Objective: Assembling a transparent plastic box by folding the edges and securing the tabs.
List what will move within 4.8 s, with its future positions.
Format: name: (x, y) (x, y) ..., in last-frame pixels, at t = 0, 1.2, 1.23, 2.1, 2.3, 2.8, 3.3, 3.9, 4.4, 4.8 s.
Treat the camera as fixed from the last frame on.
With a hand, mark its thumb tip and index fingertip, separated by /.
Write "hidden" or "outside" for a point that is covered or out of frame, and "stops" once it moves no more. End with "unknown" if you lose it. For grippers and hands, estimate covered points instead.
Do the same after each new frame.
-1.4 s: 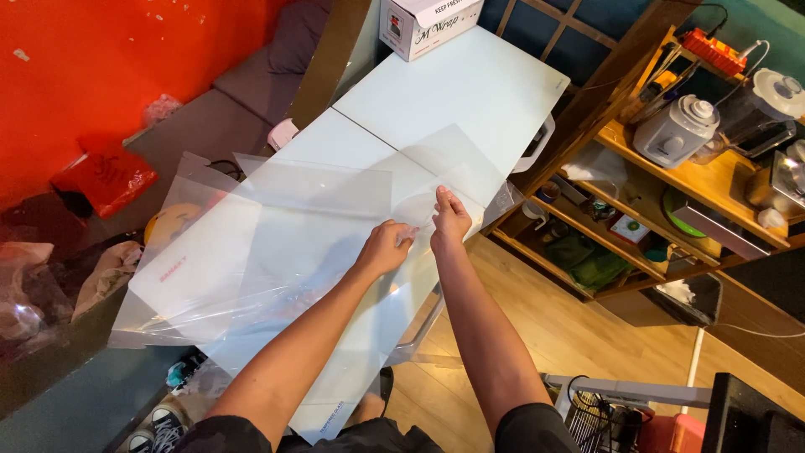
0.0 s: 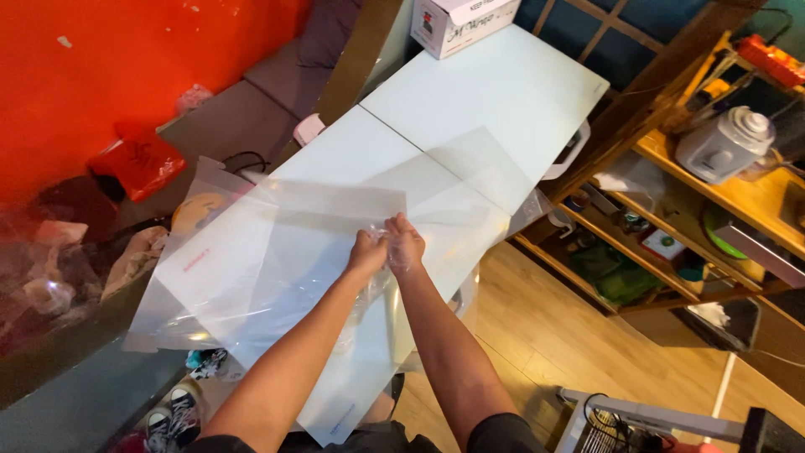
large clear plastic box sheet: (321, 271) (303, 268) (302, 268) (303, 270) (306, 271) (317, 288) (336, 285) (362, 271) (357, 273) (351, 272)
thin clear protective film: (283, 283) (270, 297) (270, 297) (292, 293) (298, 294) (313, 295) (298, 294) (262, 289) (292, 287) (276, 294)
left hand: (386, 236)/(387, 243) (361, 255)/(351, 253) (361, 256)/(350, 253) (342, 218)/(339, 204) (358, 216)/(324, 203) (311, 222)/(315, 221) (290, 242)/(296, 253) (206, 243)/(227, 238) (273, 240)/(279, 243) (263, 256)/(260, 250)
right hand: (401, 215)/(394, 216) (390, 207)/(393, 206) (389, 207)/(393, 203) (357, 208)/(364, 209) (345, 242)/(347, 239) (335, 210)/(338, 230) (331, 209)/(356, 215) (323, 196)/(356, 213) (277, 186)/(267, 190) (271, 175)/(266, 173)

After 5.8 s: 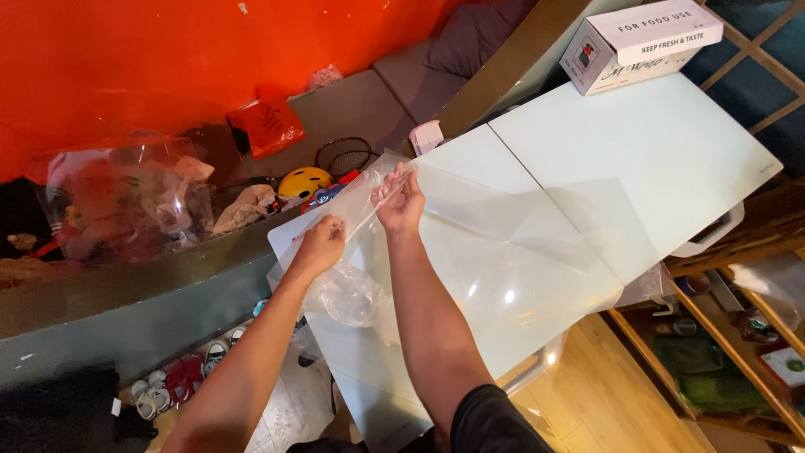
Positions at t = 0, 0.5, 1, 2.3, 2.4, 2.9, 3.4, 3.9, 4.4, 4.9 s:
thin clear protective film: (346, 271) (338, 274) (322, 284) (304, 206) (307, 213) (326, 229) (390, 212) (475, 222) hidden hidden
left hand: (341, 231)/(341, 224) (330, 231)/(329, 227) (301, 248)/(317, 243) (283, 183)/(281, 167) (299, 184)/(291, 170) (321, 211)/(314, 187) (384, 202)/(402, 204) (507, 216)/(503, 228) (601, 305)/(619, 287) (629, 404)/(621, 391)
right hand: (413, 172)/(404, 167) (380, 183)/(374, 186) (354, 208)/(352, 217) (315, 216)/(293, 224) (301, 230)/(285, 241) (321, 246)/(315, 250) (397, 188)/(398, 197) (482, 236)/(461, 238) (620, 311)/(580, 271) outside

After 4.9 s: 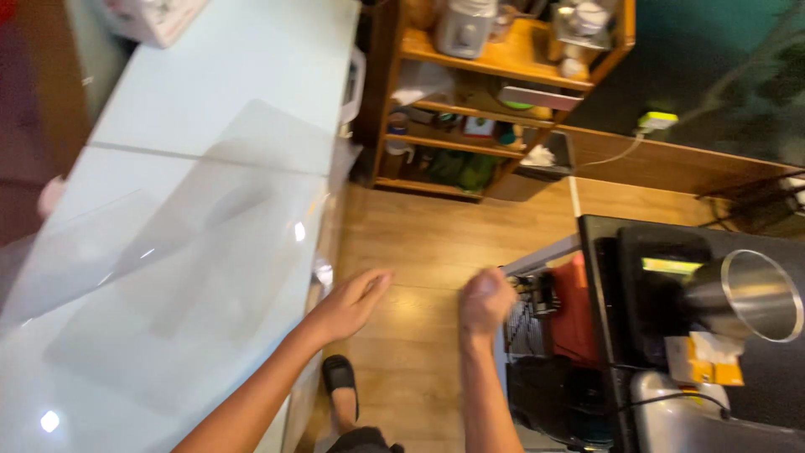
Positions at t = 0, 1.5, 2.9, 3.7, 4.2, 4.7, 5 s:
large clear plastic box sheet: (157, 321) (185, 346) (169, 323) (191, 312) (172, 301) (151, 300) (166, 262)
left hand: (387, 280)/(389, 272) (298, 404)/(291, 385) (242, 302)/(251, 298) (125, 429)/(81, 445) (100, 407)/(116, 391) outside/(15, 349) outside/(3, 287)
right hand: (485, 267)/(473, 285) (378, 284)/(382, 299) (299, 266)/(294, 246) (260, 260)/(267, 259) (268, 254)/(276, 254) (275, 261)/(279, 262) (60, 297)/(53, 264)

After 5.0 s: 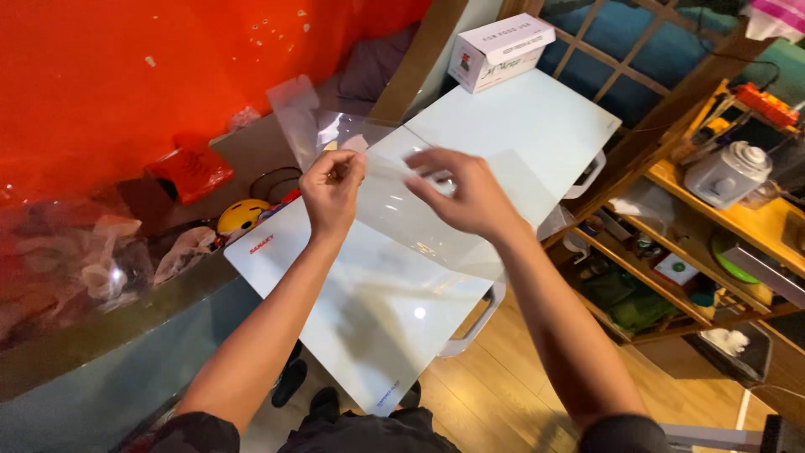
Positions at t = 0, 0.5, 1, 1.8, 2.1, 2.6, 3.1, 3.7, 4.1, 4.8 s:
large clear plastic box sheet: (402, 208) (392, 206) (387, 205) (397, 210) (397, 211) (398, 210) (409, 208) (430, 206) (450, 201) (469, 194)
thin clear protective film: hidden hidden hidden hidden hidden hidden (377, 201) (390, 209) (409, 198) (459, 206)
left hand: (360, 158)/(359, 164) (357, 160)/(361, 151) (351, 160)/(357, 155) (365, 158)/(367, 149) (365, 167)/(366, 152) (357, 158)/(363, 158) (363, 168)/(367, 170) (358, 165)/(362, 189) (369, 160)/(380, 165) (416, 143)/(418, 157)
right hand: (407, 181)/(410, 163) (368, 149)/(369, 149) (363, 153)/(363, 156) (375, 149)/(377, 151) (373, 151)/(377, 154) (366, 153)/(371, 153) (386, 124)/(400, 118) (398, 138)/(414, 105) (430, 135)/(464, 79) (446, 128)/(468, 82)

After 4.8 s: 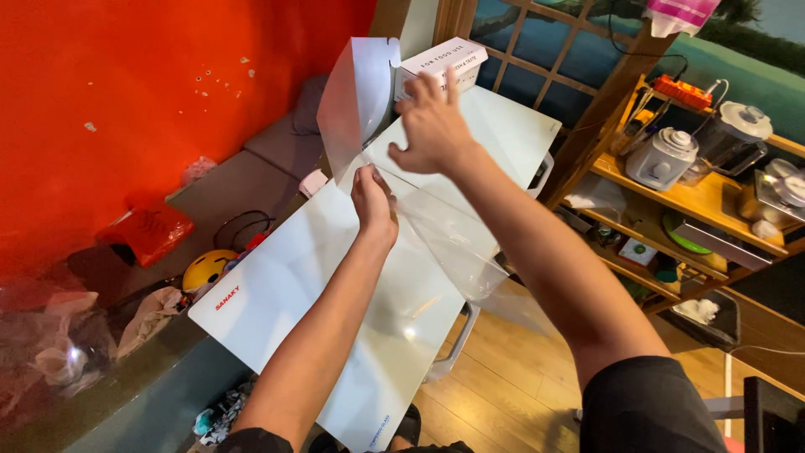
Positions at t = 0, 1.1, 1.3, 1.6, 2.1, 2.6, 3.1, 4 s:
large clear plastic box sheet: (428, 208) (408, 222) (407, 220) (407, 209) (387, 195) (379, 196) (393, 196) (416, 201)
thin clear protective film: (421, 220) (402, 210) (397, 207) (394, 183) (356, 138) (344, 138) (326, 156) (317, 194)
left hand: (370, 167)/(374, 180) (363, 152)/(353, 140) (351, 139)/(350, 138) (350, 105)/(338, 103) (302, 15)/(304, 19) (266, 69)/(268, 61) (279, 152)/(274, 116) (266, 213)/(262, 199)
right hand: (394, 150)/(408, 105) (386, 151)/(370, 123) (372, 151)/(371, 129) (376, 110)/(387, 111) (385, 62)/(405, 75) (420, 66)/(429, 85) (496, 58)/(495, 79) (542, 64)/(538, 79)

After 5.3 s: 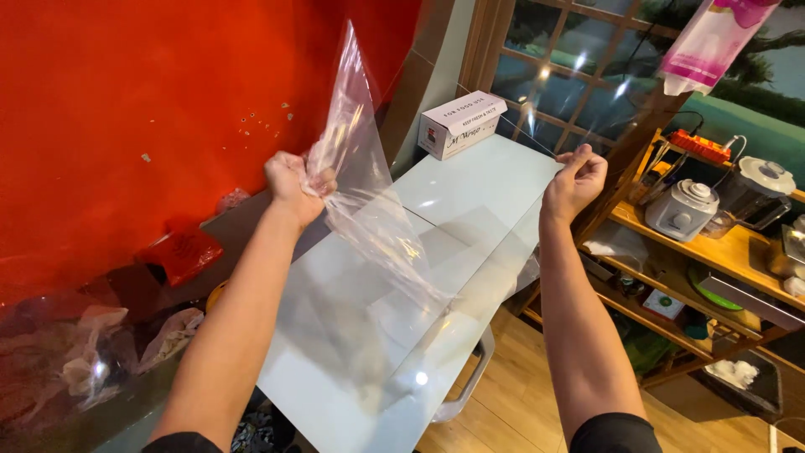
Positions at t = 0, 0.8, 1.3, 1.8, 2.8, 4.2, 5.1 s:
large clear plastic box sheet: (447, 233) (423, 239) (366, 231) (385, 235) (415, 248) (412, 253) (422, 263)
thin clear protective film: (358, 189) (370, 155) (363, 176) (370, 197) (298, 201) (331, 248) (284, 246)
left hand: (298, 158)/(315, 152) (344, 112)/(359, 111) (346, 146)/(353, 147) (369, 172)/(384, 152) (245, 167)/(255, 168) (322, 221)/(332, 221) (243, 239)/(246, 236)
right hand: (585, 146)/(577, 157) (551, 203)/(539, 218) (452, 197)/(473, 196) (465, 156)/(479, 161) (501, 166)/(514, 171) (358, 221)/(346, 207) (362, 199)/(375, 194)

